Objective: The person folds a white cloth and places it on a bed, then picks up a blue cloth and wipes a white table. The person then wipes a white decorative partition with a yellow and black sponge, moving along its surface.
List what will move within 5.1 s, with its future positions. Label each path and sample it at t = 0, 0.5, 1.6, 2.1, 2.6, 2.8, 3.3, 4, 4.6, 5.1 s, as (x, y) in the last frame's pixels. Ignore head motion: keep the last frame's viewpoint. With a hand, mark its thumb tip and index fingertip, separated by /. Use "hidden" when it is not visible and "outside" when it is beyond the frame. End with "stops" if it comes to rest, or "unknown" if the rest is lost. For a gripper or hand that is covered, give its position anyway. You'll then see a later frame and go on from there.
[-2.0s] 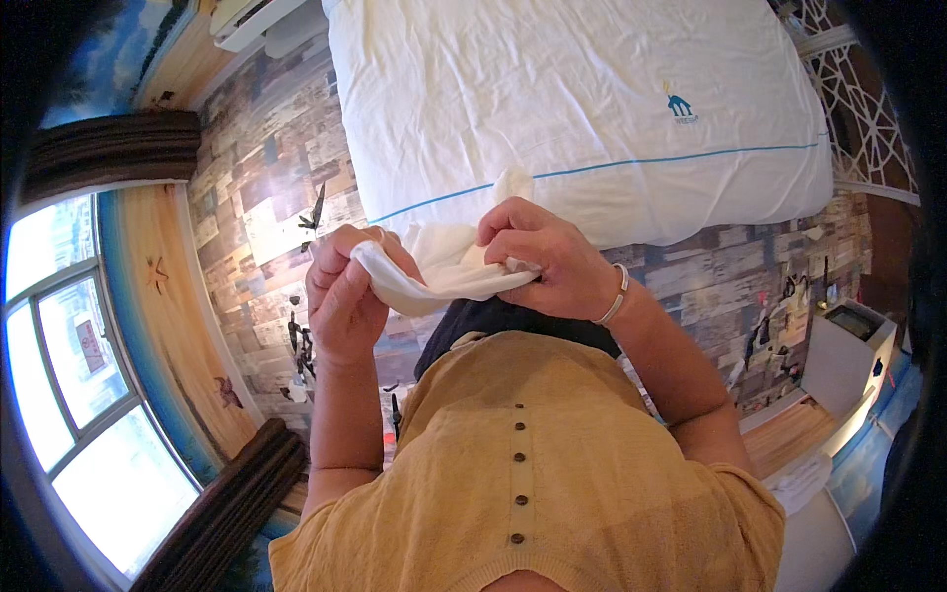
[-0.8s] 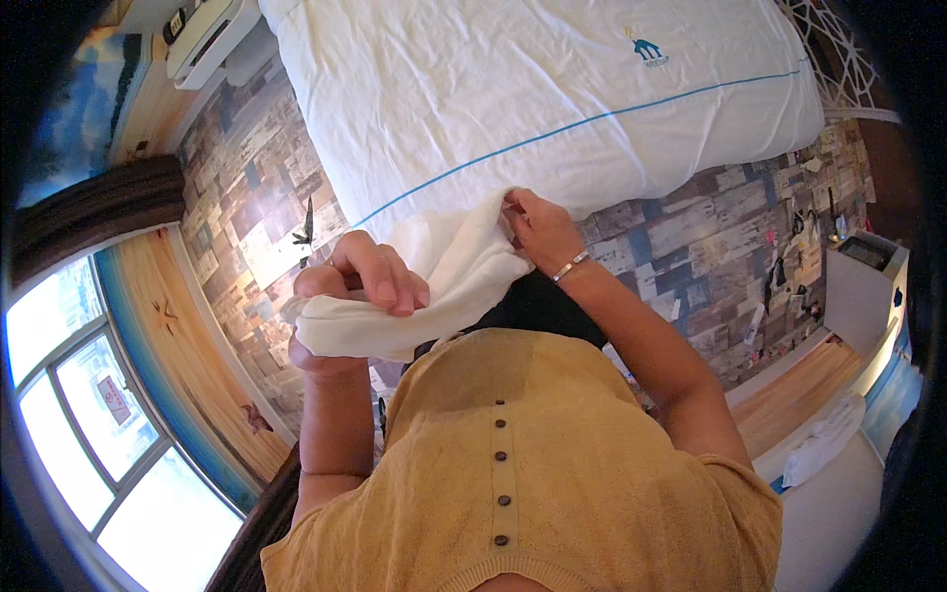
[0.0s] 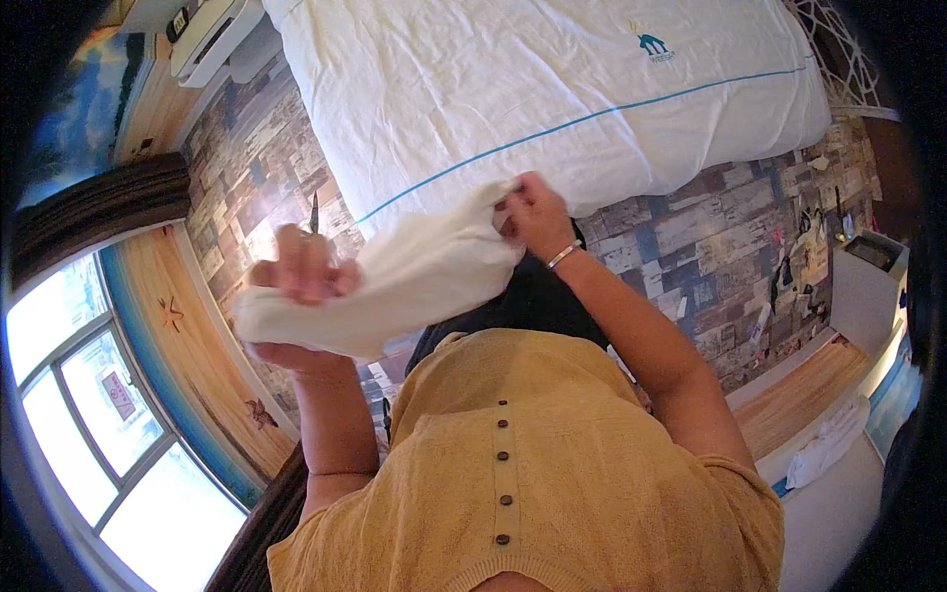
white cloth: (400, 278) (388, 249) (430, 226) (465, 207) (478, 201) (498, 191) (499, 228) (523, 165) outside (490, 95)
left hand: (239, 331)/(269, 319) (320, 304)/(350, 283) (337, 250)/(329, 240) (326, 251)/(338, 230) (364, 224)/(375, 217) (486, 251)/(459, 173) (507, 269)/(510, 203) (457, 178)/(459, 165) (363, 22)/outside (470, 176)/(472, 159)
right hand: (513, 195)/(512, 192) (470, 244)/(479, 212) (531, 175)/(534, 160) (564, 221)/(579, 206) (589, 187)/(583, 170) (532, 204)/(518, 188) (508, 246)/(492, 226) (602, 146)/(590, 131) outside (593, 119)/(589, 120)

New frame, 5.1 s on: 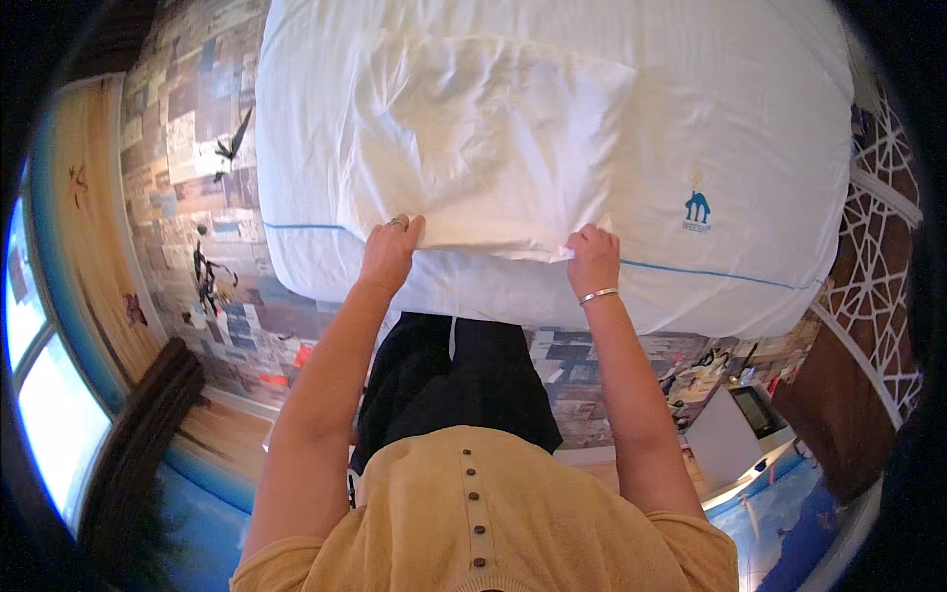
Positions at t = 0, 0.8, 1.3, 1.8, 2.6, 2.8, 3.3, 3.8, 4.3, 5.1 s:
white cloth: (485, 148) (440, 141) (425, 154) (472, 113) (507, 147) (530, 156) (531, 155) (533, 161) (543, 111) (532, 136)
left hand: (406, 238)/(418, 217) (376, 174)/(354, 153) (360, 180)/(341, 176) (393, 192)/(377, 180) (519, 254)/(535, 219) (561, 266)/(577, 229) (483, 194)/(510, 173) (466, 188)/(501, 178) (483, 98)/(488, 119) (497, 101)/(485, 105)
right hand: (577, 249)/(572, 246) (368, 45)/(376, 32) (362, 52)/(377, 48) (379, 70)/(400, 54) (572, 81)/(575, 89) (611, 97)/(618, 104) (549, 170)/(548, 148) (589, 222)/(570, 198) (602, 144)/(595, 143) (575, 141)/(590, 131)

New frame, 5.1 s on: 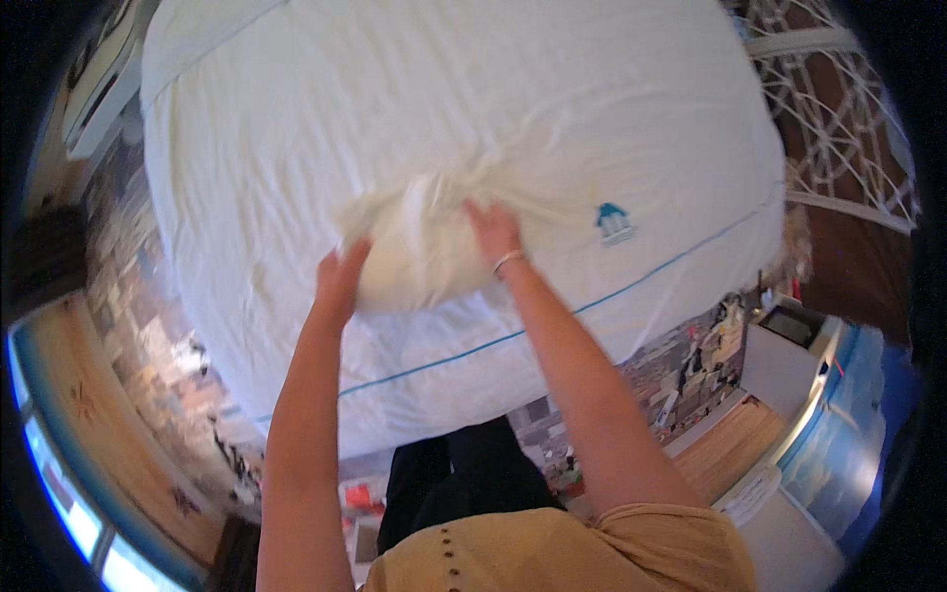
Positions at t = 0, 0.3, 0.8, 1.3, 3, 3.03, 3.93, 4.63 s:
white cloth: (422, 249) (435, 393) (479, 502) (573, 545) (750, 518) (752, 512) (750, 487) hidden
left hand: (368, 243)/(367, 245) (375, 377)/(393, 381) (429, 498)/(436, 473) (594, 552)/(593, 533) (777, 514)/(779, 512) (774, 511)/(776, 510) (746, 454)/(748, 451) (665, 428)/(657, 425)
right hand: (465, 226)/(476, 205) (497, 353)/(472, 365) (535, 503)/(514, 483) (594, 550)/(580, 534) (733, 535)/(729, 532) (732, 534)/(727, 534) (740, 503)/(737, 510) (765, 434)/(769, 428)

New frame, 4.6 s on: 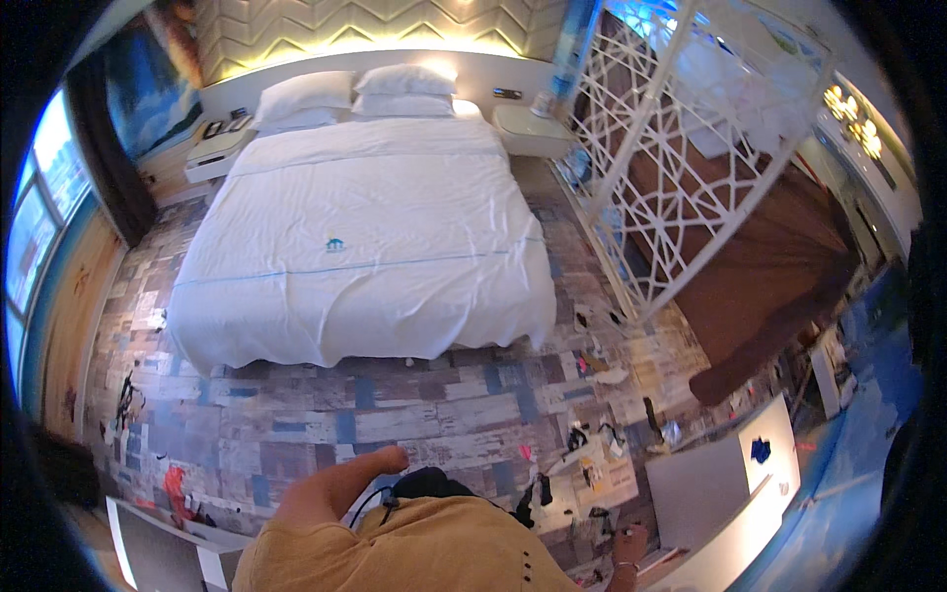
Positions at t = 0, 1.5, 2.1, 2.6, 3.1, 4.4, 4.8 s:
blue cloth: (761, 450) (761, 450) (761, 450) (761, 450) (750, 460) (718, 376) (716, 372)
left hand: (399, 466)/(394, 465) (409, 543)/(401, 540) (474, 454)/(466, 456) (542, 368)/(535, 370) (568, 430)/(567, 429) (566, 377)/(559, 381) (620, 426)/(614, 429)
right hand: (618, 535)/(630, 529) (618, 521)/(615, 527) (613, 514)/(611, 518) (693, 478)/(704, 480) (752, 458)/(763, 467) (723, 369)/(723, 372) (717, 361)/(710, 363)

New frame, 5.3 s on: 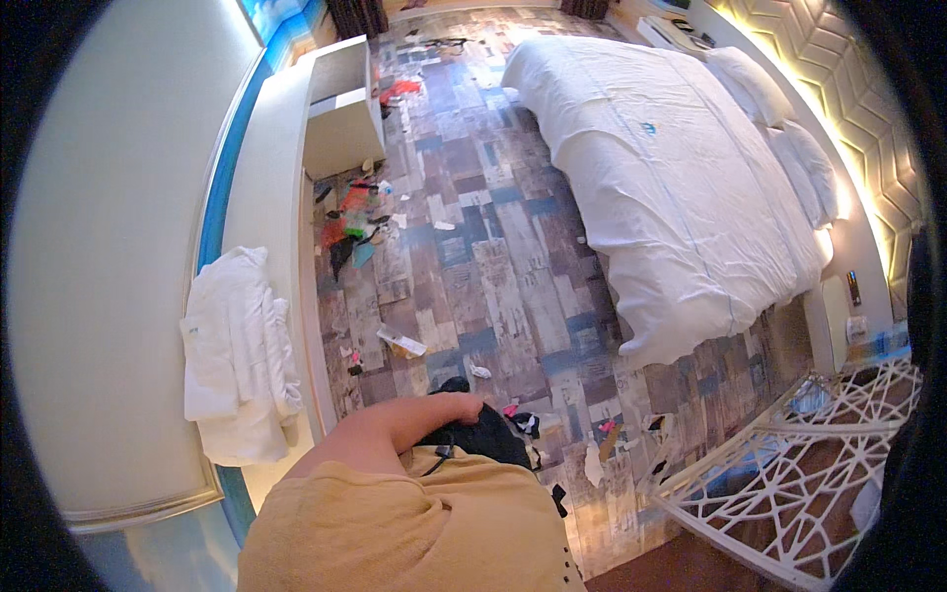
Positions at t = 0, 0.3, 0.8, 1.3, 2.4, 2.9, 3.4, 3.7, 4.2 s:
blue cloth: (558, 500) (575, 545) (591, 473) outside outside outside stops
brown curtain: (681, 570) (681, 570) (681, 570) (681, 570) outside (769, 574) outside (799, 567) (807, 531)
left hand: (474, 422)/(468, 418) (485, 403)/(479, 401) (548, 452)/(586, 437) (604, 558)/(607, 564) outside (704, 551)/(710, 548) outside outside (789, 528)/(797, 519)
right hand: (590, 534)/(582, 528) (588, 536)/(587, 530) (558, 466)/(560, 457) outside/(554, 587) outside outside outside stops

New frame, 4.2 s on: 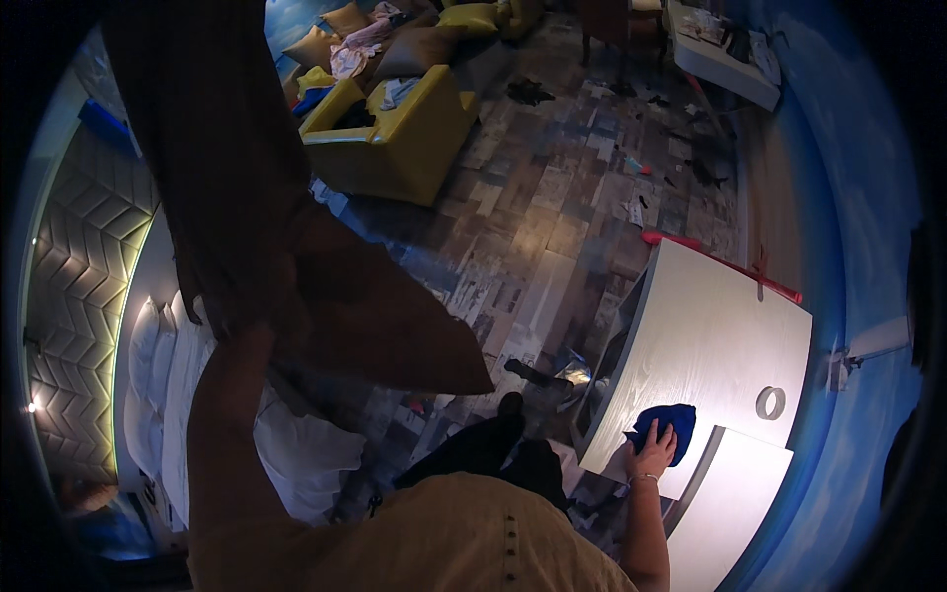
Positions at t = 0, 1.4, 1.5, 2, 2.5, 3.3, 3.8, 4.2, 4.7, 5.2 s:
blue cloth: (663, 431) (658, 437) (662, 443) (666, 411) (635, 399) (667, 439) (639, 463) (556, 496) (520, 588) outside
brown curtain: (252, 207) (282, 241) (289, 238) (277, 202) (272, 189) (285, 173) (379, 260) (478, 362) (478, 362) hidden
left hand: (253, 265)/(247, 259) (342, 289)/(340, 291) (347, 291)/(345, 292) (359, 277)/(356, 278) (351, 285)/(347, 290) (384, 284)/(381, 284) (448, 308)/(460, 294) (524, 492)/(570, 482) (510, 586)/(537, 591) outside
right hand: (632, 446)/(658, 419) (686, 426)/(690, 433) (705, 432)/(709, 438) (713, 434)/(732, 424) (634, 406)/(663, 390) (680, 444)/(673, 448) (634, 473)/(641, 469) (555, 526)/(558, 514) outside outside

